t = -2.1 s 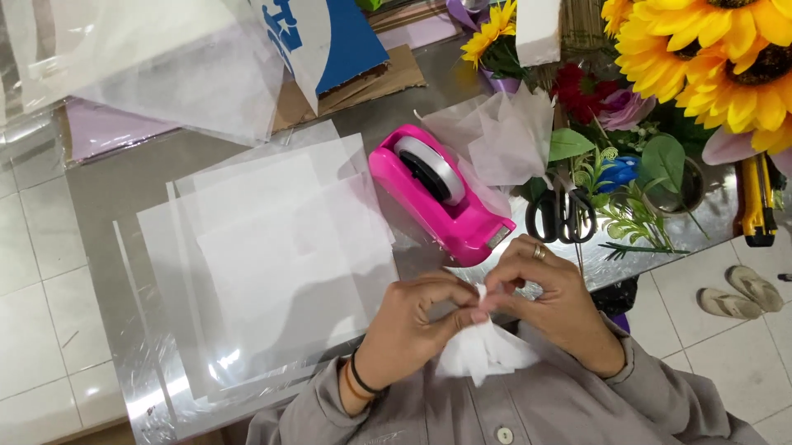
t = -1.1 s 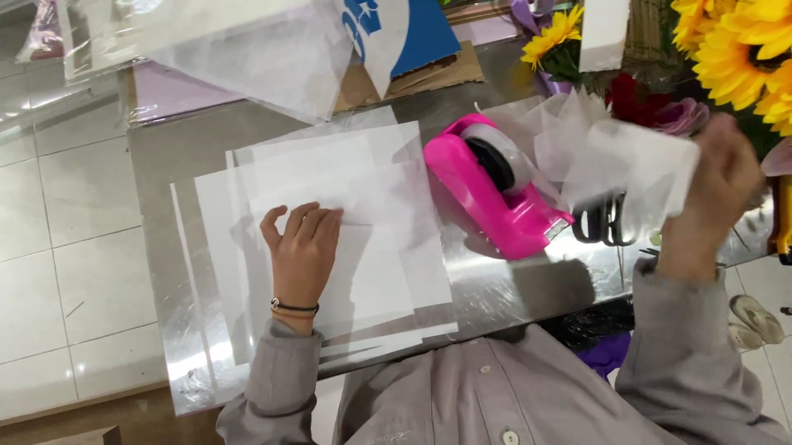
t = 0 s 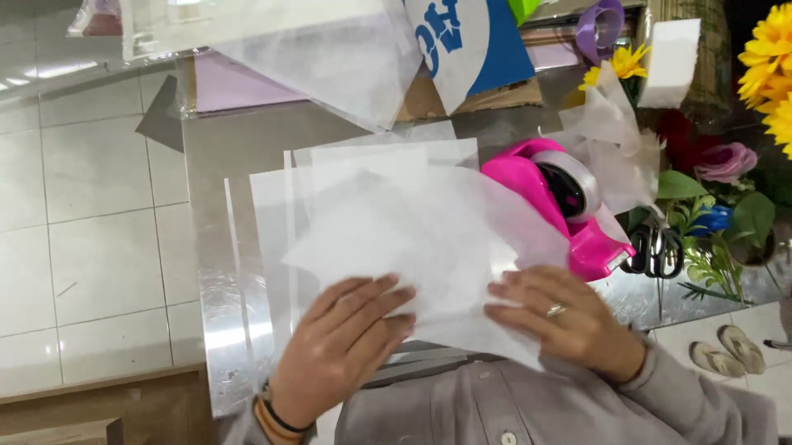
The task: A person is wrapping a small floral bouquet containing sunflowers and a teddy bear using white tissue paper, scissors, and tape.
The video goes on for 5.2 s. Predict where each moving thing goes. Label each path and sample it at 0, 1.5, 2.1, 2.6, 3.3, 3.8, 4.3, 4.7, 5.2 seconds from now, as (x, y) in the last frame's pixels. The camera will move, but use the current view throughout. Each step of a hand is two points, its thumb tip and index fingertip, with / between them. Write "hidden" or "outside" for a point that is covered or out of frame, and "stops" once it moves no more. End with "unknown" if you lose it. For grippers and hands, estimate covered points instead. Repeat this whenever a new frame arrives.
white tissue paper sheet: (427, 260) (402, 274) (421, 281) (407, 297) (410, 305) (421, 297) (437, 292) (479, 286) (600, 344)
left hand: (415, 328)/(409, 322) (396, 291)/(406, 314) (416, 303)/(422, 330) (431, 292)/(425, 279) (464, 313)/(442, 285) (463, 304)/(456, 299) (489, 301)/(478, 284) (423, 248)/(392, 245) (594, 294)/(568, 285)
right hand: (498, 316)/(490, 307) (481, 259)/(489, 254) (432, 301)/(453, 331) (465, 311)/(470, 317) (469, 305)/(461, 297) (478, 304)/(479, 299) (490, 311)/(487, 298) (534, 299)/(535, 296) (630, 294)/(623, 293)

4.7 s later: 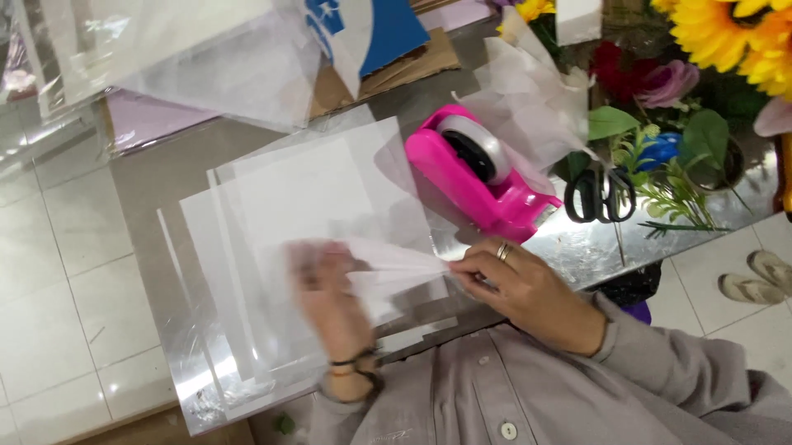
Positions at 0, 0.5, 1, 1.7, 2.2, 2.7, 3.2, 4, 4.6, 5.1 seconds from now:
white tissue paper sheet: (384, 272) (482, 313) (477, 291) (478, 276) (516, 295) (531, 297) (499, 333) (525, 359) (556, 351) (558, 311)
left hand: (338, 243)/(312, 244) (512, 258)/(494, 252) (485, 240)/(469, 239) (476, 232)/(469, 235) (508, 251)/(505, 246) (527, 248)/(525, 243) (538, 274)/(528, 278) (572, 352)/(571, 362) (576, 315)/(579, 327) (564, 273)/(557, 270)
right hand: (454, 274)/(451, 271) (529, 253)/(523, 253) (567, 186)/(566, 179) (566, 231)/(570, 248) (527, 249)/(525, 251) (529, 251)/(527, 242) (537, 266)/(524, 222) (594, 330)/(556, 325) (580, 303)/(580, 301) (553, 267)/(571, 271)

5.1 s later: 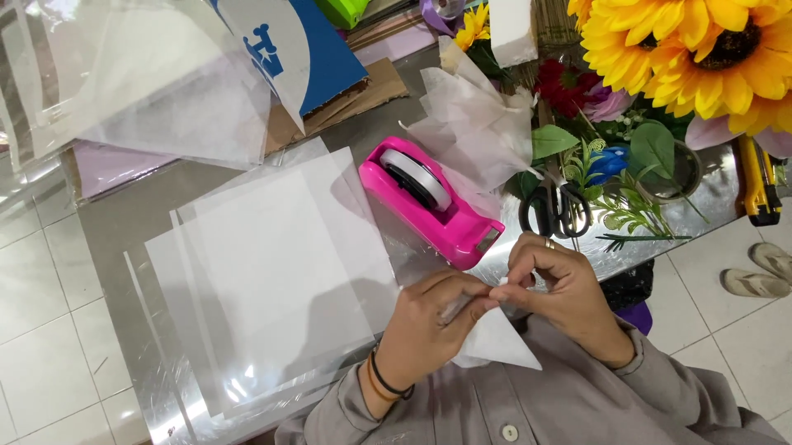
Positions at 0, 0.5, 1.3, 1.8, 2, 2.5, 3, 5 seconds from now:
white tissue paper sheet: (495, 337) (489, 348) (407, 361) (370, 340) (355, 360) (310, 399) hidden hidden
bunch of white tissue fans: (478, 130) (478, 130) (449, 126) (434, 123) (329, 277) (312, 307) (296, 425) (284, 307)
teddy bear bouquet with blue cardboard base: (295, 44) (295, 44) (295, 44) (295, 44) (295, 44) (295, 44) (295, 44) outside
left hand: (496, 299)/(491, 296) (491, 297)/(500, 283) (412, 291)/(418, 312) (313, 299)/(349, 300) (341, 299)/(349, 289) (247, 320)/(259, 292) outside/(307, 427) (283, 346)/(286, 342)
right hand: (493, 292)/(510, 295) (488, 288)/(519, 293) (476, 179)/(453, 135) (463, 212)/(452, 179) (415, 262)/(393, 239) (499, 92)/(503, 69) (375, 321)/(328, 321) (218, 50)/outside

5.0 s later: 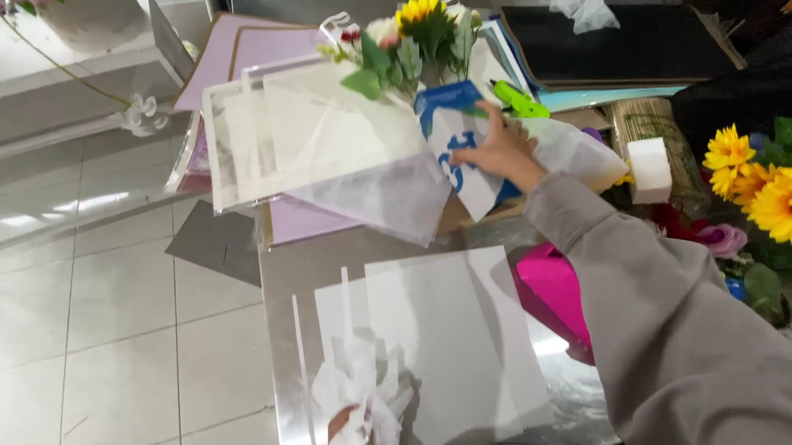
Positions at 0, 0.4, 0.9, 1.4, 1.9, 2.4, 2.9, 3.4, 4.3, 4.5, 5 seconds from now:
bunch of white tissue fans: (359, 389) (344, 373) (394, 377) (386, 380) (390, 385) (379, 377) stops
teddy bear bouquet with blue cardboard base: (448, 105) (454, 299) (454, 325) (454, 325) (454, 325) (454, 325) (454, 325) (463, 340) (479, 311) stops
loose translucent tissue piece: (579, 151) (579, 151) (536, 251) (550, 184) (573, 225) (573, 225) (573, 225) (573, 225) (573, 225) (573, 225) hidden
white tissue paper fan: hidden hidden hidden hidden (463, 346) (468, 317) (461, 292) (458, 308) (480, 271) stops
left hand: (352, 435)/(355, 431) (366, 416)/(339, 396) outside/(435, 413) (417, 442)/(414, 440) (482, 414)/(394, 404) (478, 354)/(474, 376) (464, 341)/(460, 324) (459, 363)/(425, 331) (490, 306)/(488, 297) stops
right hand: (443, 163)/(478, 106) (478, 400)/(499, 323) (537, 298)/(497, 262) (570, 175)/(562, 156) (490, 383)/(473, 363) (491, 378)/(484, 310) (483, 329)/(483, 322) (480, 356)/(482, 323) (488, 288)/(501, 297) (489, 282)/(502, 300) (516, 257)/(540, 246)

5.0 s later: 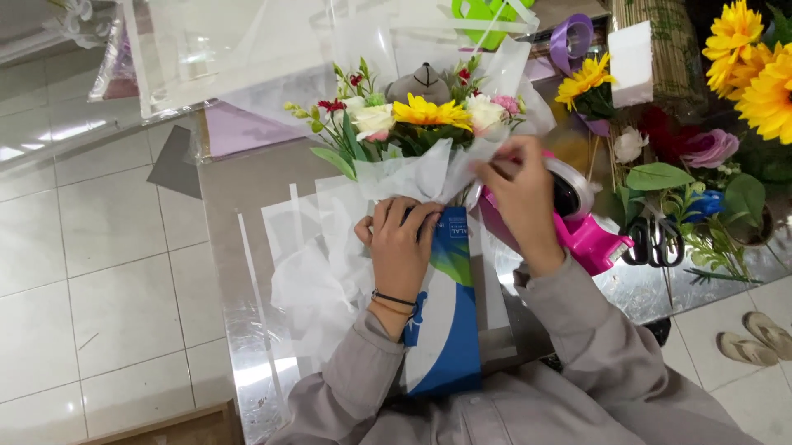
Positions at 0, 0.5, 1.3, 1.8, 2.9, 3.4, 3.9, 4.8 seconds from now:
bunch of white tissue fans: (319, 274) (319, 274) (319, 274) (319, 274) (319, 274) (319, 274) (319, 274) (387, 330)
white tissue paper fan: (421, 173) (419, 181) (442, 177) (440, 180) (428, 173) (428, 172) (435, 179) (435, 179)
left hand: (436, 212)/(437, 208) (429, 222)/(440, 211) (432, 216)/(437, 203) (429, 216)/(433, 203) (427, 221)/(431, 198) (422, 211)/(426, 188) (393, 225)/(362, 207) (365, 284)/(378, 303)
right hand: (470, 163)/(500, 151) (467, 176)/(449, 143) (590, 222)/(588, 215) (616, 230)/(610, 238) (433, 211)/(439, 213) (433, 210)/(443, 209) (473, 215)/(475, 207) (448, 265)/(419, 262)

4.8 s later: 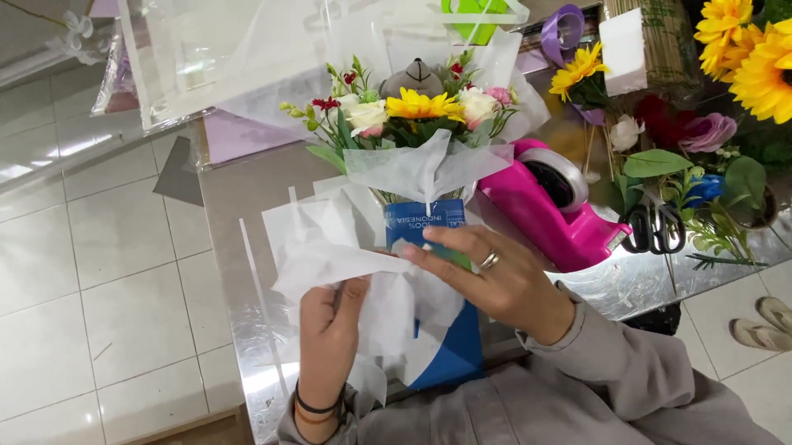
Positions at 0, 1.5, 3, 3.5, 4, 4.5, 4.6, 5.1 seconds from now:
bunch of white tissue fans: (384, 321) (316, 277) stops
white tissue paper fan: (340, 266) (495, 159) (485, 181) (476, 182) (461, 177) (467, 177) (482, 176) (475, 174)
left hand: (360, 275)/(374, 294) (451, 212)/(452, 204) (459, 223)/(462, 208) (456, 224)/(458, 206) (455, 225)/(456, 203) (462, 225)/(450, 220) (452, 218)/(445, 219) (463, 269)/(458, 255)
right hand: (439, 253)/(409, 249) (473, 206)/(447, 187) (682, 260)/(677, 267) (556, 287)/(557, 229) (459, 217)/(488, 153) (460, 219)/(471, 171) (464, 213)/(480, 207) (355, 260)/(376, 266)

